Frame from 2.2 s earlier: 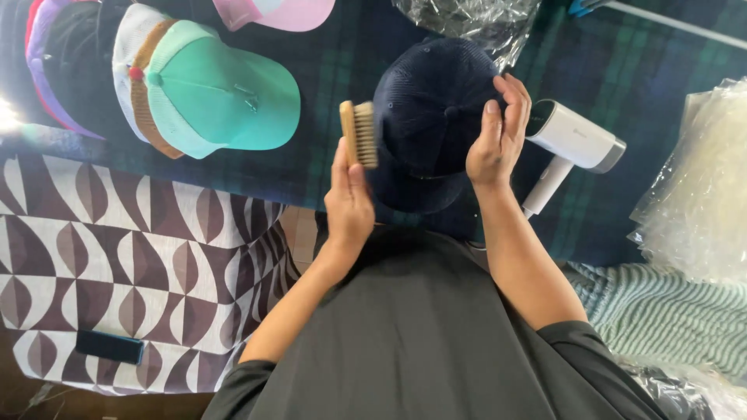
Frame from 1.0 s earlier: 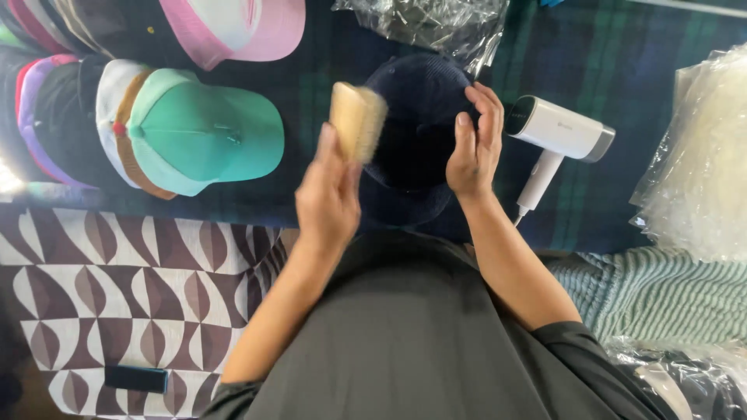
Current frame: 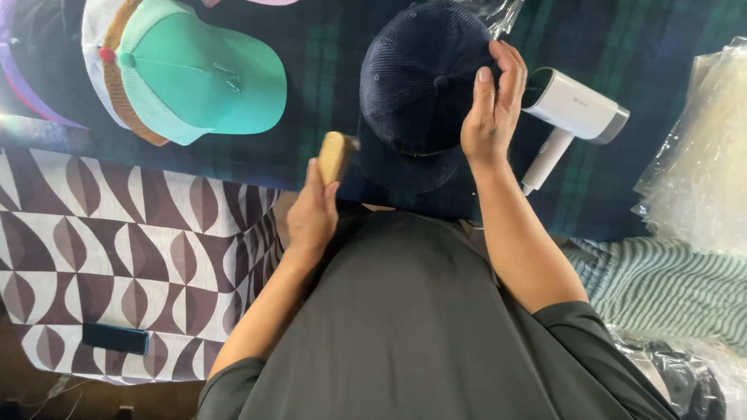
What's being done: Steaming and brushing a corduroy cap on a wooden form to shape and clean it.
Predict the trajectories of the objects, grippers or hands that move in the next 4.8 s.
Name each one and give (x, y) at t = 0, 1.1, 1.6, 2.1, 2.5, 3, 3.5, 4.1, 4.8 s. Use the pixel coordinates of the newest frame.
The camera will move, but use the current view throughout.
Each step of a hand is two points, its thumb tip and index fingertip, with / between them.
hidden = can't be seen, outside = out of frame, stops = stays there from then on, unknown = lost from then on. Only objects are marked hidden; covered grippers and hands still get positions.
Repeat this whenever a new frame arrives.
wooden bristle brush: (330, 167) (462, 192) (526, 166) (433, 177) (399, 178) (410, 174) (409, 166) (541, 115) (508, 153)
left hand: (334, 186)/(311, 161) (436, 50)/(450, 20) (436, 51)/(450, 22) (445, 35)/(458, 7) (447, 38)/(447, 13) (447, 35)/(459, 3) (446, 35)/(457, 3) (447, 32)/(459, 1) (439, 31)/(453, 2)
right hand: (488, 72)/(492, 46) (474, 211)/(477, 191) (526, 195)/(530, 181) (457, 190)/(462, 191) (430, 187)/(441, 191) (443, 187)/(452, 185) (438, 184)/(457, 179) (539, 147)/(548, 160) (506, 180)/(500, 193)

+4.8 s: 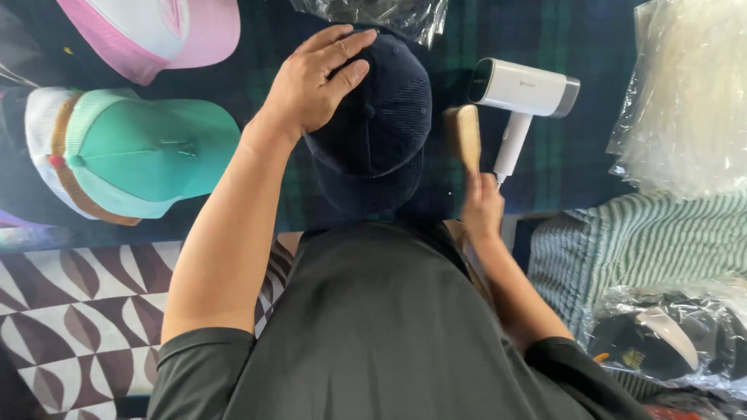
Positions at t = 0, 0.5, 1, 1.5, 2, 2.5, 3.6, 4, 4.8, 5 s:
wooden bristle brush: (469, 149) (446, 68) (433, 51) (408, 51) (402, 39) (432, 54) (461, 73) (448, 97) (457, 133) (444, 106)
left hand: (359, 62)/(367, 31) (342, 42)/(353, 20) (339, 42)/(348, 20) stops
right hand: (473, 176)/(471, 190) (461, 94)/(465, 74) (454, 93)/(449, 71) (446, 84)/(439, 57) (442, 69)/(435, 51) (457, 88)/(450, 72) (472, 112)/(471, 92) (466, 144)/(471, 120) (453, 174)/(461, 148) (460, 136)/(460, 119)

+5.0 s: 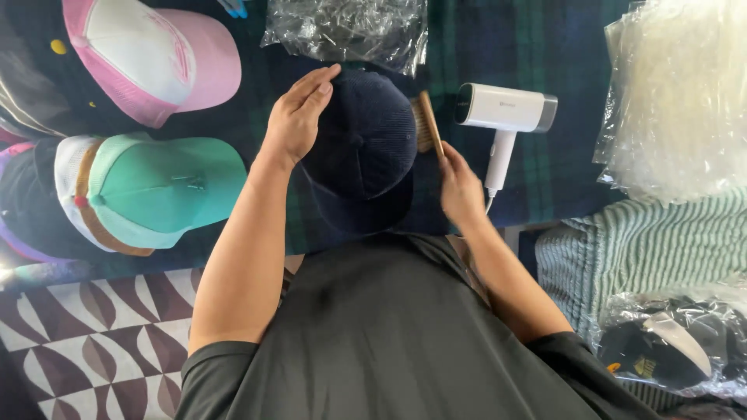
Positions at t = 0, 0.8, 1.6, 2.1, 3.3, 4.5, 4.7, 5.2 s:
wooden bristle brush: (431, 134) (376, 137) (316, 62) (334, 101) (269, 153) (285, 186) (294, 176) (281, 151)
left hand: (327, 83)/(338, 67) (353, 156)/(352, 108) (301, 71)/(310, 69) (313, 122)/(315, 91) (265, 177)/(251, 148) (296, 210)/(281, 190) (304, 202)/(286, 180) (290, 176)/(273, 154)
right hand: (447, 160)/(447, 144) (400, 165)/(405, 145) (399, 159)/(406, 142) (399, 159)/(409, 141) (397, 157)/(395, 106) (388, 136)/(401, 95) stops

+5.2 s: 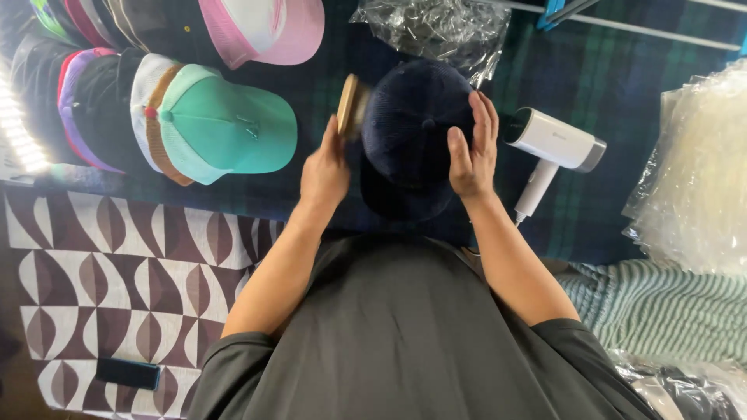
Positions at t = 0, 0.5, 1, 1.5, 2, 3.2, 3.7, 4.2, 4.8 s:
wooden bristle brush: (348, 117) (332, 172) (369, 205) (355, 179) (412, 204) (491, 174) (492, 159) (493, 167) (493, 167)
left hand: (348, 143)/(339, 118) (339, 195)/(325, 177) (367, 226)/(352, 215) (376, 207)/(367, 190) (410, 106)/(419, 79) (414, 61)/(425, 59) (350, 125)/(357, 114) (363, 106)/(371, 86) (376, 77)/(389, 63)
right hand: (457, 128)/(477, 95) (462, 131)/(478, 98) (451, 167)/(470, 146) (379, 222)/(372, 205) (433, 219)/(437, 206) (501, 184)/(493, 199) (486, 191)/(498, 171) (495, 120)/(467, 113) (491, 92)/(471, 71)

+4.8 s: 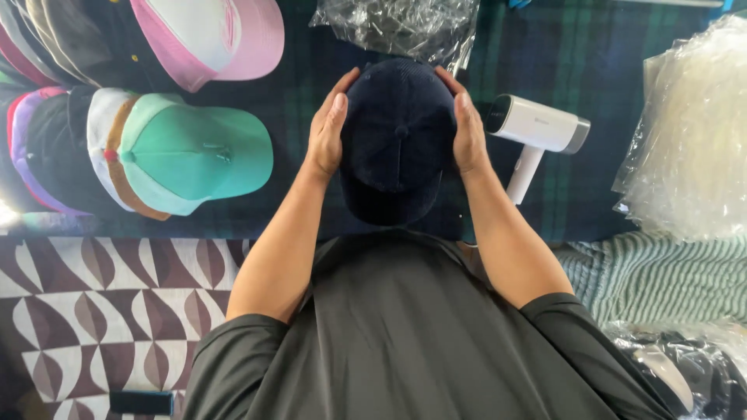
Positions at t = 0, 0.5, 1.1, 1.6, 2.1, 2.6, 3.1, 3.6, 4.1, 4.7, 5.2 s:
white handheld steamer: (537, 128) (537, 128) (535, 130) (579, 143) (282, 146) (200, 148) (340, 76) (399, 70) (390, 40) (408, 55) (315, 39)
left hand: (340, 100)/(354, 79) (341, 100)/(354, 82) (340, 223)/(341, 206) (390, 248)/(395, 228) (360, 225)/(331, 179) (142, 174)/(188, 142) (332, 137)/(306, 107) (363, 127)/(336, 95) (363, 99)/(332, 67) (364, 107)/(339, 78) (295, 60)/(291, 65)
right hand: (461, 101)/(439, 78) (459, 95)/(433, 78) (505, 180)/(530, 167) (517, 214)/(555, 188) (328, 245)/(358, 209) (337, 254)/(331, 220) (431, 127)/(439, 97) (436, 122)/(445, 91) (436, 120)/(441, 93) (437, 121)/(441, 100) (443, 119)/(445, 95)

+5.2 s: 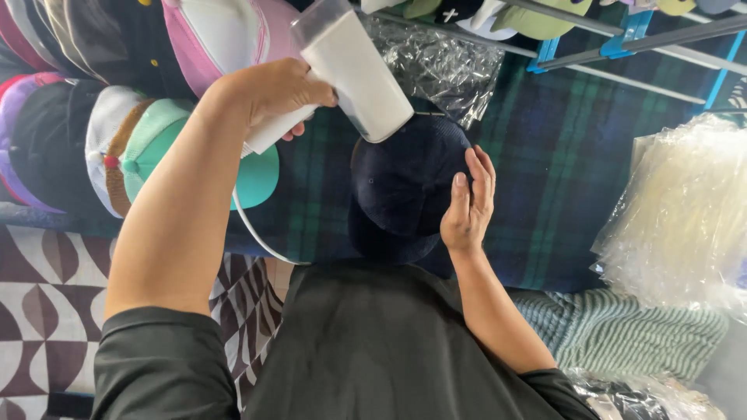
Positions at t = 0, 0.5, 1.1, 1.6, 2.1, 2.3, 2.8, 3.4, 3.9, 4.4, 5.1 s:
white handheld steamer: (350, 77) (300, 105) (461, 110) (350, 73) (280, 112) (342, 160) (390, 179) (299, 178) (292, 185) (302, 147) (302, 149)
left hand: (331, 101)/(322, 99) (294, 144)/(276, 132) (411, 156)/(384, 130) (334, 97)/(320, 96) (292, 158)/(270, 158) (341, 209)/(317, 194) (360, 229)/(340, 204) (308, 205)/(301, 212) (302, 213)/(296, 215) (307, 176)/(302, 178) (308, 183)/(303, 179)

